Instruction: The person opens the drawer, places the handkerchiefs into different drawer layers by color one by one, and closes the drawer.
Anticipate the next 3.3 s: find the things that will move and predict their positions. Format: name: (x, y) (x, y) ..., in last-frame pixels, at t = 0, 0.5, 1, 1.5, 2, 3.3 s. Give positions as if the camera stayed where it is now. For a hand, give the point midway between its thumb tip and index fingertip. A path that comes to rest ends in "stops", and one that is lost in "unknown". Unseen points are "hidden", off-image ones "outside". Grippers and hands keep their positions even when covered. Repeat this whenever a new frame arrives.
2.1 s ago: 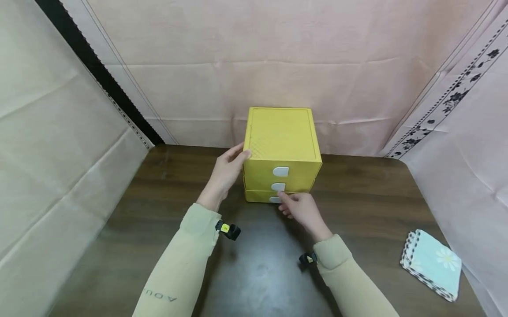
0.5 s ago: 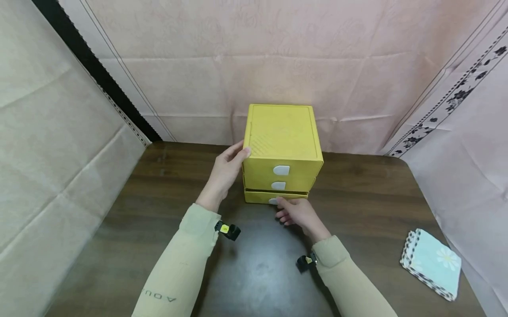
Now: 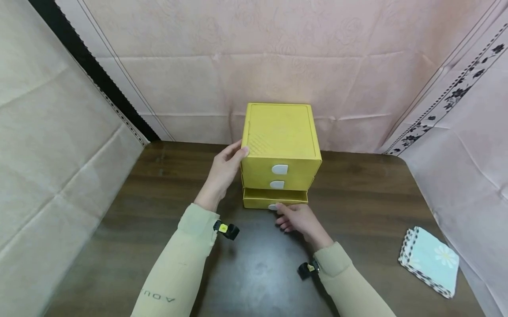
yellow drawer with white handle: (275, 199) (276, 204) (276, 206) (275, 209) stops
right hand: (275, 210) (277, 221) (277, 226) (276, 234) (275, 240) (360, 224)

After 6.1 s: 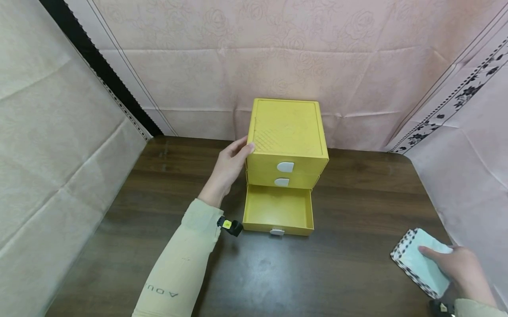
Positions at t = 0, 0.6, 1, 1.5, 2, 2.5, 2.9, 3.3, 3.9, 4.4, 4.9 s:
folded light blue handkerchief: (423, 262) (411, 245) (387, 226) (331, 216) (278, 209) (278, 210) (278, 210) (273, 207) stops
right hand: (434, 250) (419, 230) (393, 212) (335, 199) (283, 194) (283, 196) (282, 197) (279, 197) (285, 195) (291, 194) (291, 203)

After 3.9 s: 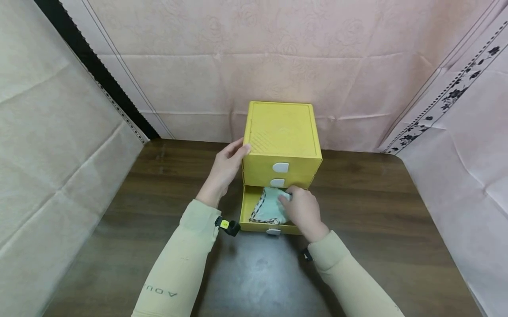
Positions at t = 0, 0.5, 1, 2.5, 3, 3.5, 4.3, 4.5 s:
right hand: (280, 196) (287, 194) (286, 203) (294, 217) (282, 238) (276, 244) (273, 238) (273, 236)

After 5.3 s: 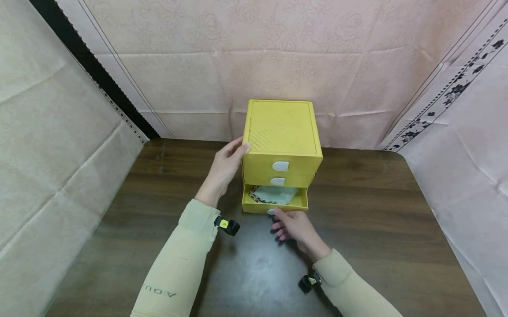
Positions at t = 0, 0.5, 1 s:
right hand: (272, 215) (274, 200) (274, 196)

